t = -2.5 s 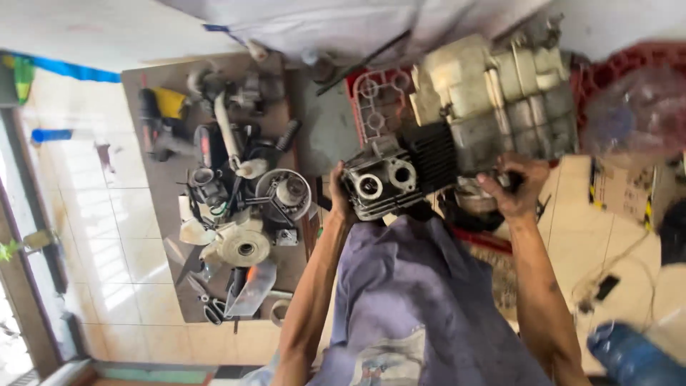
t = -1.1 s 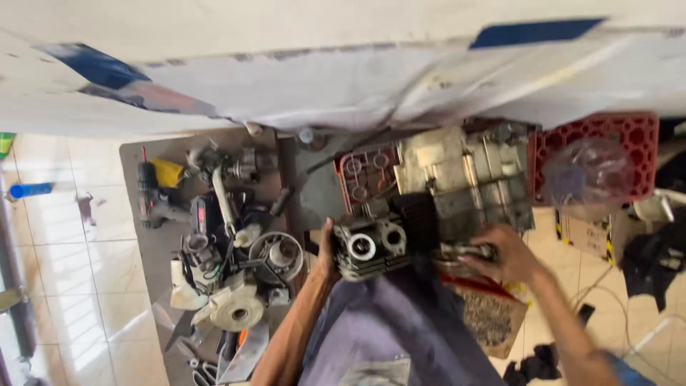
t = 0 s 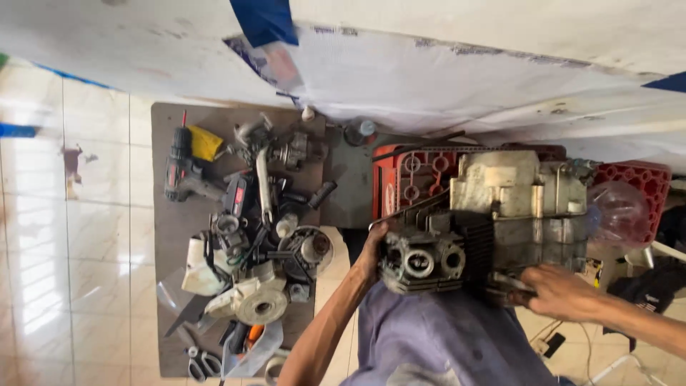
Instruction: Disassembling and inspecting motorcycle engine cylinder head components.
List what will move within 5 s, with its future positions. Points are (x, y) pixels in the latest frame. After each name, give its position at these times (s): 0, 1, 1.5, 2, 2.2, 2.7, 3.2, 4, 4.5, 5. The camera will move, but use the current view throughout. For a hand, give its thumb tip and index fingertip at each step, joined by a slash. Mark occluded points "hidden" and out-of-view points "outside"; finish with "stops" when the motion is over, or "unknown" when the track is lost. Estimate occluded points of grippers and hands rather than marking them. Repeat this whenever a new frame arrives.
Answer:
motorcycle engine block: (517, 220) (495, 215) (497, 214) (504, 227) (489, 229) (488, 228) (482, 226) (492, 236) (481, 196) (479, 201)
finned cylinder head: (424, 257) (416, 249) (417, 245) (410, 249) (410, 248) (418, 247) (414, 246) (412, 248) (407, 253) (407, 253)
left hand: (384, 225)/(401, 225) (369, 224)/(387, 224) (370, 222)/(394, 225) (364, 225)/(392, 223) (367, 221)/(395, 221) (372, 222)/(397, 215) (370, 214)/(396, 210) (365, 214)/(401, 220) (365, 219)/(392, 215) (365, 229)/(383, 219)
right hand: (528, 300)/(526, 281) (521, 288)/(543, 287) (512, 272)/(522, 266) (408, 233)/(454, 219) (388, 243)/(431, 229) (397, 229)/(394, 228) (406, 228)/(390, 212) (423, 225)/(423, 207) (395, 228)/(393, 214) (398, 233)/(393, 225)

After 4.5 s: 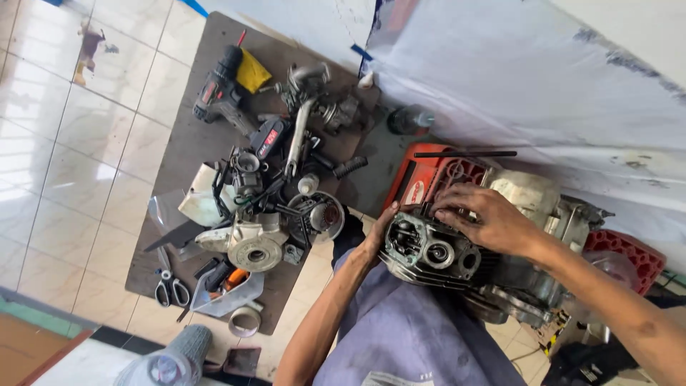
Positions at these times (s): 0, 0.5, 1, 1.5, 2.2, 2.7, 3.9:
motorcycle engine block: (531, 220) (528, 223) (532, 225) (535, 232) (532, 242) (529, 235) (539, 235)
left hand: (395, 203)/(419, 209) (394, 213)/(412, 209) (392, 213)/(401, 202) (410, 273)/(424, 208) (405, 272)/(422, 213) (406, 271)/(419, 208) (402, 273)/(399, 202)
right hand: (440, 220)/(438, 206) (440, 226)/(434, 216) (442, 225)/(438, 216) (439, 298)/(445, 221) (439, 288)/(464, 231) stops

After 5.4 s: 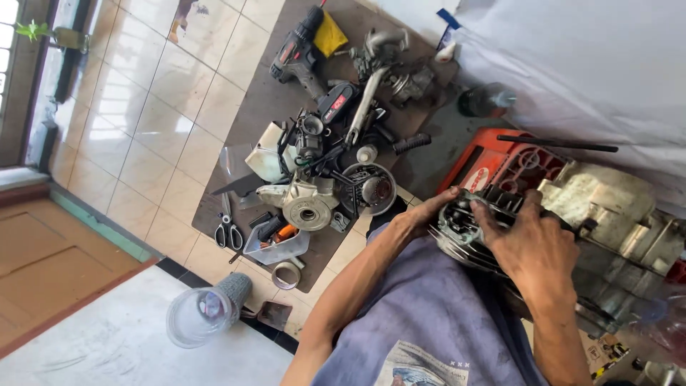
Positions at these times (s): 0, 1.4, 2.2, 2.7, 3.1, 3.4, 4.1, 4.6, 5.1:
finned cylinder head: (472, 231) (488, 229) (511, 233) (511, 233) (511, 233) (511, 233) (511, 233) (487, 230) (504, 231)
claw hammer: hidden hidden (620, 258) (620, 258) (620, 258) (638, 253) (662, 331) (575, 332) (563, 334)
left hand: (455, 187)/(474, 204) (497, 183)/(499, 169) (601, 313)/(606, 302) (528, 352)/(545, 354) (507, 337)/(512, 329) (502, 331)/(505, 316) (438, 165)/(447, 166) (443, 170)/(455, 152) (452, 181)/(483, 174)
right hand: (479, 207)/(539, 196) (529, 224)/(580, 204) (584, 351)/(584, 343) (587, 318)/(589, 314) (584, 282)/(588, 285) (609, 268)/(594, 265) (626, 378)/(632, 374) (568, 370)/(538, 335) (563, 360)/(525, 347)

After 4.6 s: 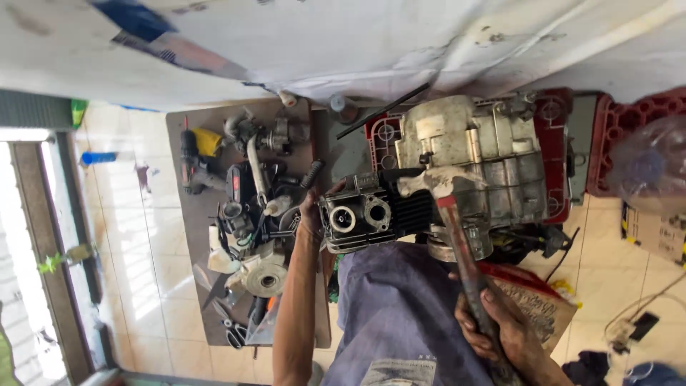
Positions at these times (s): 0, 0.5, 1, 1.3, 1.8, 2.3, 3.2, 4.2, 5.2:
finned cylinder head: (357, 218) (358, 212) (357, 212) (355, 214) (355, 216) (356, 215) (352, 212) (343, 212) (360, 220)
claw hammer: (463, 257) (452, 266) (509, 254) (452, 271) (511, 247) (480, 255) (466, 258) (477, 254) (446, 266)
left hand: (308, 192)/(328, 167) (313, 197)/(352, 171) (313, 196)/(351, 170) (312, 196)/(350, 170) (314, 199)/(350, 173) (316, 199)/(349, 173) (314, 197)/(344, 170) (306, 187)/(341, 172) (320, 200)/(352, 188)
right hand: (483, 293)/(456, 276) (472, 287)/(448, 294) (510, 294)/(479, 296) (463, 294)/(450, 309) (520, 269)/(500, 273) (497, 278)/(484, 289) (489, 282)/(474, 296) (488, 284)/(474, 298) (460, 292)/(447, 307)

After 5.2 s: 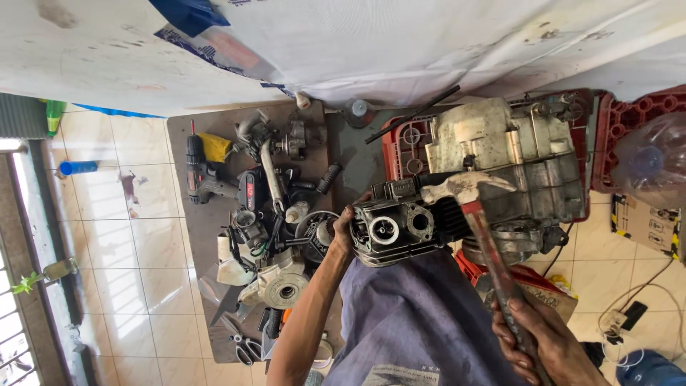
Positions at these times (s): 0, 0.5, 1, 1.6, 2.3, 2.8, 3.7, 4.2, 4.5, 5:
finned cylinder head: (396, 226) (391, 221) (374, 222) (370, 224) (365, 227) (346, 223) (358, 226) (415, 216) (365, 225) (366, 232)
claw hammer: (496, 268) (497, 267) (525, 259) (545, 249) (614, 226) (602, 154) (578, 145) (657, 154) hidden hidden
left hand: (348, 207)/(374, 193) (345, 201)/(370, 187) (329, 206)/(355, 188) (320, 203)/(350, 189) (318, 213)/(343, 194) (309, 204)/(340, 191) (313, 210)/(337, 176) (436, 207)/(429, 174) (306, 222)/(311, 209) (322, 223)/(347, 213)
right hand: (511, 294)/(495, 310) (512, 297)/(500, 312) (536, 295)/(518, 303) (556, 273)/(531, 281) (601, 257)/(594, 248) (580, 200)/(607, 185) (566, 186)/(574, 169) (440, 232)/(445, 174) (387, 237)/(385, 176) (333, 223)/(360, 180)

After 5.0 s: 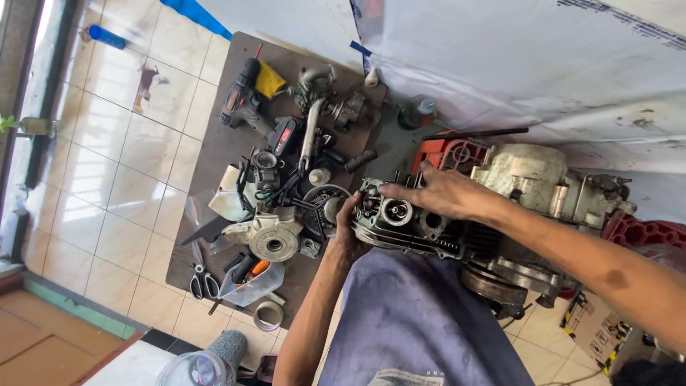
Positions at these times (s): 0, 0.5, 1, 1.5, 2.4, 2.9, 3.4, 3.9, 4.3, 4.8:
finned cylinder head: (402, 218) (394, 217) (390, 213) (389, 214) (384, 215) (384, 216) (384, 211) (389, 216) stops
left hand: (356, 193)/(381, 195) (349, 192)/(370, 193) (344, 190)/(362, 191) (344, 187)/(359, 191) (345, 195)/(363, 195) (342, 196)/(355, 198) (345, 193)/(369, 194) (344, 192)/(356, 194) (347, 193)/(361, 193) (344, 200)/(360, 197)
right hand: (386, 194)/(414, 170) (379, 195)/(425, 162) (372, 192)/(418, 161) (372, 193)/(420, 158) (491, 195)/(485, 152) (541, 203)/(549, 155) (518, 191)/(540, 137) (518, 214)/(566, 143) (503, 175)/(524, 147) (458, 178)/(445, 142)

